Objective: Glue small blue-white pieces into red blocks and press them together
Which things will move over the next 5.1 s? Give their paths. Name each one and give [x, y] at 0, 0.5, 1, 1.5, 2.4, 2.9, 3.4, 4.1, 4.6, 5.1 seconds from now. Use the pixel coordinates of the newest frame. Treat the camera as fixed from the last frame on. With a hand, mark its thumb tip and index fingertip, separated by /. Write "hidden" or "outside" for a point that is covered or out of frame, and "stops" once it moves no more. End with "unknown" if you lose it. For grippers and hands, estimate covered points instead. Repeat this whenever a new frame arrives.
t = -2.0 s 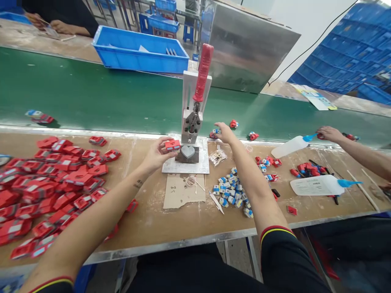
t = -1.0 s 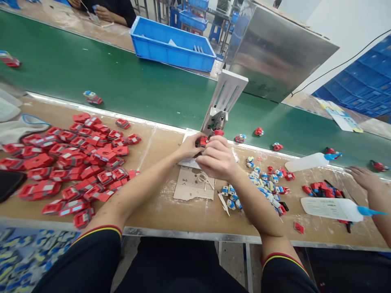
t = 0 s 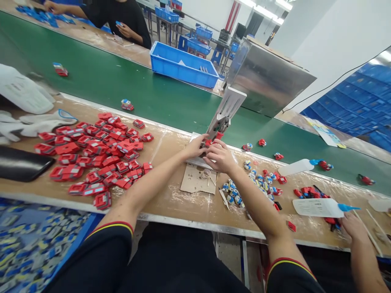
red plastic block: hidden [155, 179] [190, 159] [200, 169] [202, 175] [200, 169] [200, 170] [202, 172] [200, 171] [201, 169]
wooden glue swab: hidden hidden hidden [220, 168] [213, 171] [212, 171] [216, 169] [212, 172] stops
left hand: [207, 149]/[210, 137] [153, 187]/[162, 176] [193, 164]/[194, 153] [205, 174]/[201, 167] [208, 180]/[207, 171] [204, 175]/[203, 165] stops
right hand: [205, 156]/[209, 162] [209, 181]/[208, 174] [205, 172]/[203, 174] [225, 167]/[228, 170] [216, 172]/[218, 174] [214, 172]/[214, 175] [220, 169]/[222, 172] [212, 172]/[215, 175] [214, 171]/[216, 174] [211, 175]/[210, 177]

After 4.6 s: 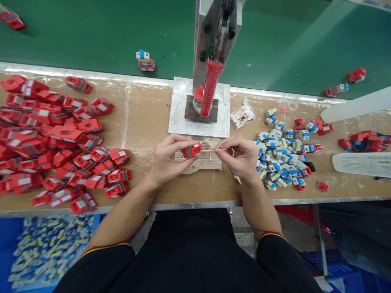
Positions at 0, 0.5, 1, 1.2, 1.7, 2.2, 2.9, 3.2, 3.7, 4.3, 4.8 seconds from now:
red plastic block: [192, 151] [191, 149] [181, 143] [177, 144] [188, 152] [188, 150] [189, 150] [185, 149] [188, 163] [187, 166] [194, 185]
small blue-white piece: hidden hidden hidden hidden [247, 145] [211, 154] [198, 157] [194, 156] [192, 178] [191, 180] [195, 202]
left hand: [197, 154]/[198, 144] [196, 157]/[195, 144] [184, 154]/[176, 136] [178, 153]/[176, 135] [187, 158]/[187, 138] [185, 154]/[190, 139] [193, 163]/[190, 144] [200, 173]/[189, 135] [198, 187]/[188, 154] [197, 189]/[187, 158] [203, 204]/[190, 178]
right hand: [213, 148]/[217, 152] [211, 148]/[211, 151] [278, 141]/[281, 141] [246, 159]/[244, 153] [239, 157]/[248, 139] [201, 164]/[210, 144] [195, 164]/[190, 151] [191, 162]/[195, 154] [197, 188]/[192, 145] [195, 190]/[187, 153] [184, 221]/[186, 177]

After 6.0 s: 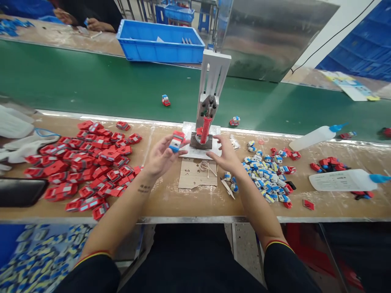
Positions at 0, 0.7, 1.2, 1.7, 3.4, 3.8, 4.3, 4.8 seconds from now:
red press lever handle: [206, 130] [226, 58] [224, 56] [224, 54] [204, 115] [206, 124] [208, 126] [206, 129]
joined red and blue-white toy: [199, 133] [204, 131] [241, 153] [255, 153] [247, 128] stops
red plastic block: [178, 138] [226, 39] [240, 15] [181, 77] [201, 132] stops
small blue-white piece: [175, 146] [205, 61] [226, 24] [179, 91] [203, 140] [204, 141] hidden hidden
left hand: [171, 150]/[178, 138] [190, 75]/[217, 48] [210, 32]/[233, 23] [180, 100]/[169, 86] [202, 137]/[204, 127] [203, 138]/[205, 128] [203, 137]/[206, 129] [140, 151]/[136, 147]
right hand: [207, 152]/[210, 138] [201, 137]/[205, 128] [246, 152]/[233, 145] [255, 151]/[240, 141] [194, 139]/[189, 137] [188, 149]/[186, 151] [189, 146]/[195, 152] [236, 157]/[229, 159]

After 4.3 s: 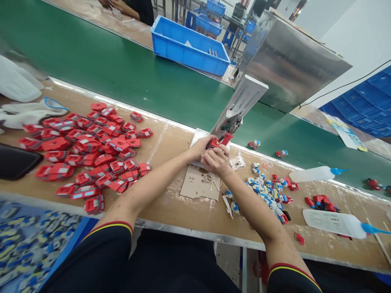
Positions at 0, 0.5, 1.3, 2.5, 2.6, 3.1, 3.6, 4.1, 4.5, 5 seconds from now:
red plastic block: hidden hidden [195, 155] [207, 191] [208, 194] [202, 168] [195, 167] [198, 166] [204, 181] [204, 181]
wooden glue swab: hidden hidden [211, 178] [213, 176] [214, 176] [220, 175] [226, 174] [228, 173] [214, 178] [212, 179]
left hand: [214, 149]/[219, 141] [153, 149]/[150, 144] [201, 155]/[198, 151] unknown
right hand: [201, 155]/[205, 162] [255, 182]/[244, 180] [213, 177]/[209, 178] [213, 175]/[211, 176] [215, 175]/[213, 177] [224, 173]/[226, 174] [234, 173]/[235, 174] [235, 172]/[237, 173] [221, 177]/[225, 179] [218, 178]/[220, 181]

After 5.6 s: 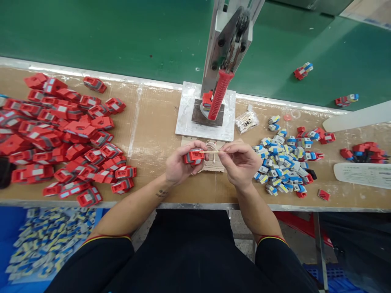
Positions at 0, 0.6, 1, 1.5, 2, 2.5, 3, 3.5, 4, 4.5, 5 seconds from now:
red plastic block: [194, 157] [186, 149] [186, 149] [192, 154] [194, 155] [193, 155] [192, 154] [192, 154] [192, 154] [193, 155] [195, 158]
wooden glue swab: [211, 152] [214, 149] [213, 147] [213, 152] [203, 156] [204, 157] [206, 155] [207, 155] [207, 154] [207, 157] [205, 160]
left hand: [194, 144]/[204, 151] [184, 129]/[196, 142] [187, 135]/[194, 144] [194, 139]/[200, 148] [196, 140]/[201, 149] [195, 140]/[200, 149] [194, 139]/[199, 149] [194, 137]/[200, 150] [194, 137]/[199, 150] [195, 139]/[199, 151] [199, 143]/[203, 153]
right hand: [218, 151]/[223, 154] [217, 147]/[215, 152] [216, 146]/[215, 151] [223, 149]/[229, 152] [210, 155]/[215, 156] [211, 154]/[216, 156] [211, 153]/[217, 155] [212, 152]/[217, 156] [213, 152]/[217, 157] [212, 155]/[216, 160] [208, 160]/[215, 164]

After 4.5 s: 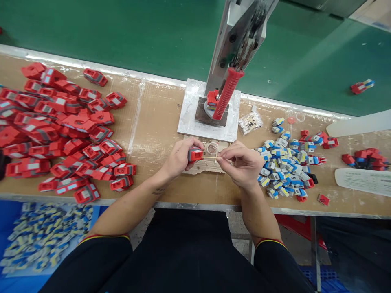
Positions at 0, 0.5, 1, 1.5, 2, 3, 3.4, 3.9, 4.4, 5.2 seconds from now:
red plastic block: [195, 155] [198, 158] [199, 160] [193, 156] [180, 146] [188, 154] [191, 153] [188, 154] [201, 156] [202, 144]
small blue-white piece: hidden hidden hidden hidden hidden [220, 155] [204, 157] [200, 160] [203, 172] [201, 158]
wooden glue swab: [211, 158] [209, 161] [210, 160] [220, 150] [224, 155] hidden hidden hidden hidden hidden
left hand: [198, 139]/[202, 151] [202, 143]/[205, 154] [203, 144]/[206, 155] [201, 138]/[204, 154] [181, 123]/[192, 141] [186, 132]/[199, 145] [183, 138]/[199, 145] [184, 161]/[190, 141] [204, 186]/[201, 147] [203, 175]/[204, 138]
right hand: [215, 156]/[219, 162] [211, 161]/[218, 166] [213, 160]/[219, 166] [222, 151]/[222, 156] [271, 149]/[271, 143] [214, 169]/[223, 148] [198, 167]/[200, 151] [195, 169]/[202, 155] [205, 183]/[214, 147] [221, 158]/[223, 131]

